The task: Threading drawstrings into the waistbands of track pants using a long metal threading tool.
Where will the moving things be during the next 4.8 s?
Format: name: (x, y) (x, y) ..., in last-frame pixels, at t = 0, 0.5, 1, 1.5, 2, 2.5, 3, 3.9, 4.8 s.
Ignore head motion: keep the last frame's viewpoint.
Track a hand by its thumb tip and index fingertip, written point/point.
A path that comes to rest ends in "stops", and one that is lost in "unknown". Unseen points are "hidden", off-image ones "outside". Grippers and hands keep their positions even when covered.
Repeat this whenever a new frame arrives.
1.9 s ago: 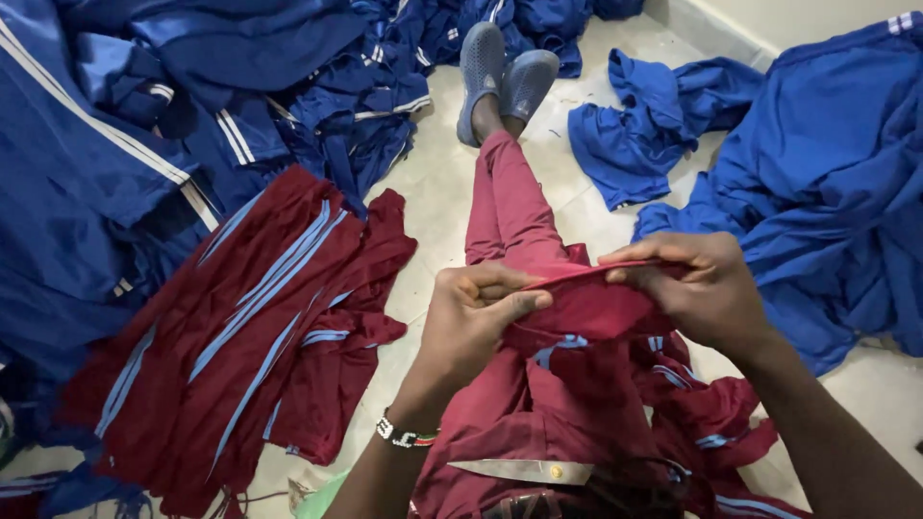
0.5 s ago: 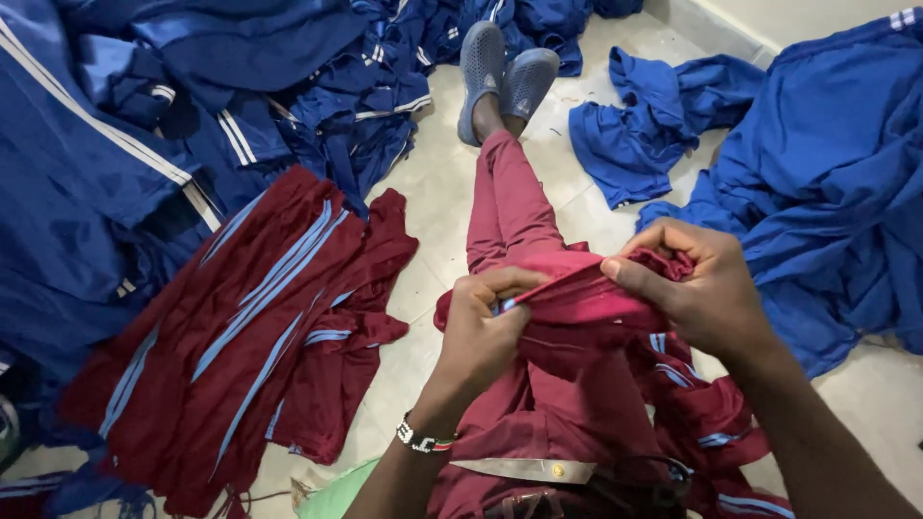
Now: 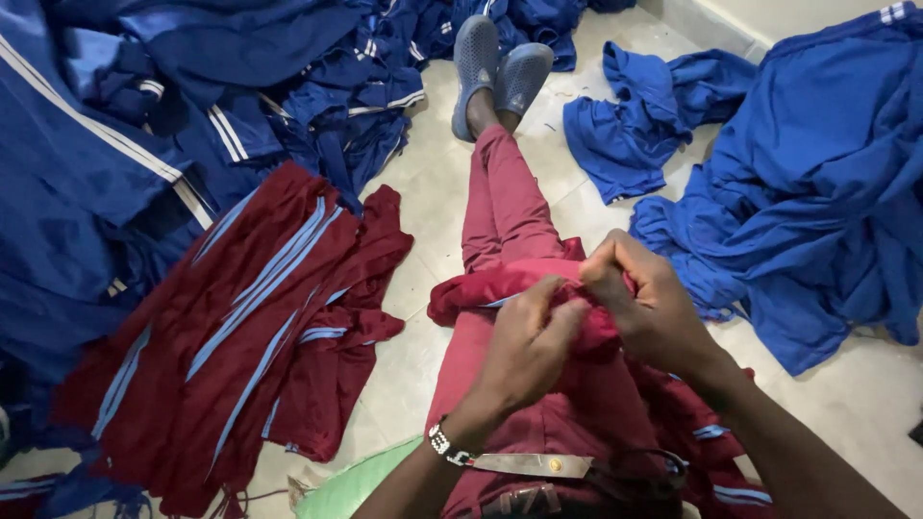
maroon track pants with light blue stripes: (555, 300) (596, 302) (604, 291) (569, 314) (578, 307) (583, 314) (591, 307) (598, 312) (593, 277)
left hand: (575, 305)/(569, 322) (607, 307)/(560, 351) (586, 348)/(542, 403) (530, 298)/(528, 279) (520, 302)/(553, 261) (573, 282)/(571, 269) (543, 309)/(566, 283) (604, 302)/(572, 352) (561, 260)/(552, 292)
right hand: (589, 267)/(590, 291) (713, 254)/(707, 274) (697, 195)/(709, 185) (588, 284)/(610, 268) (586, 272)/(584, 257) (580, 270)/(582, 254) (618, 254)/(635, 260) (651, 263)/(648, 289) (644, 305)/(621, 168)

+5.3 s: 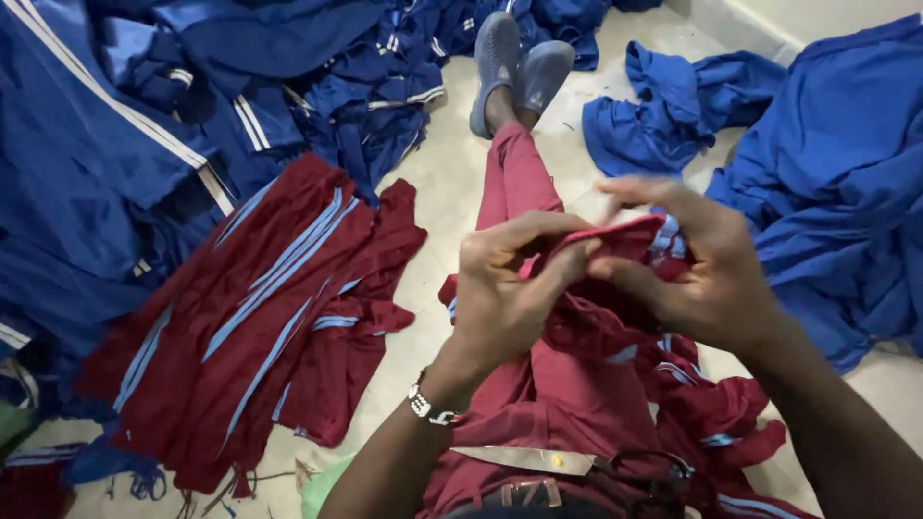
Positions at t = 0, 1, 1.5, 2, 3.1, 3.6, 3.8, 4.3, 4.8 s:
maroon track pants with light blue stripes: (598, 296) (604, 306) (590, 311) (566, 319) (565, 316) (590, 328) (596, 337) (583, 334) (583, 334)
long metal threading tool: hidden hidden hidden (530, 221) (569, 275) (639, 245) (629, 238) (587, 240) (597, 205)
maroon drawstring: hidden hidden hidden hidden hidden (608, 296) (597, 292) (562, 280) (492, 243)
left hand: (593, 247)/(594, 232) (542, 308)/(560, 268) (579, 265)/(577, 236) (530, 233)/(558, 285) (578, 350)/(560, 327) (556, 372)/(571, 370) (553, 322)/(561, 316) (547, 250)/(547, 226) (455, 251)/(447, 207)
right hand: (612, 255)/(617, 205) (604, 275)/(602, 269) (608, 266)/(607, 265) (595, 262)/(568, 254) (614, 214)/(591, 252) (702, 154)/(679, 194) (681, 159)/(653, 209) (667, 173)/(621, 209) (667, 174)/(631, 193)

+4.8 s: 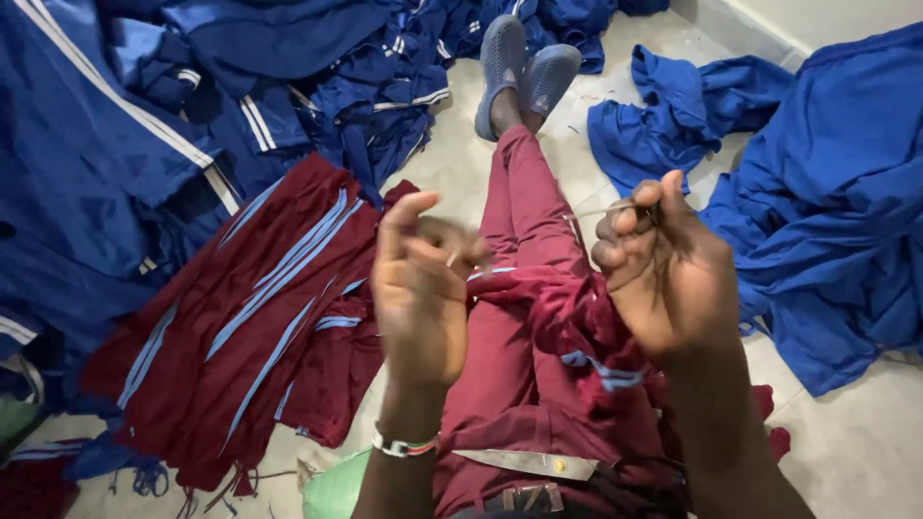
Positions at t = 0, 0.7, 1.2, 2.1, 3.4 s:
maroon track pants with light blue stripes: (574, 332) (518, 365) (512, 341) (508, 249) (616, 281)
maroon drawstring: (498, 248) (420, 386) hidden hidden hidden
left hand: (460, 255)/(453, 211) (415, 290)/(388, 275) (482, 378)/(475, 351) (415, 200)/(400, 235) (570, 220)/(572, 242)
right hand: (674, 181)/(637, 199) (535, 463)/(566, 397) (552, 315)/(586, 320) (584, 288)/(615, 268) (657, 508)/(629, 476)

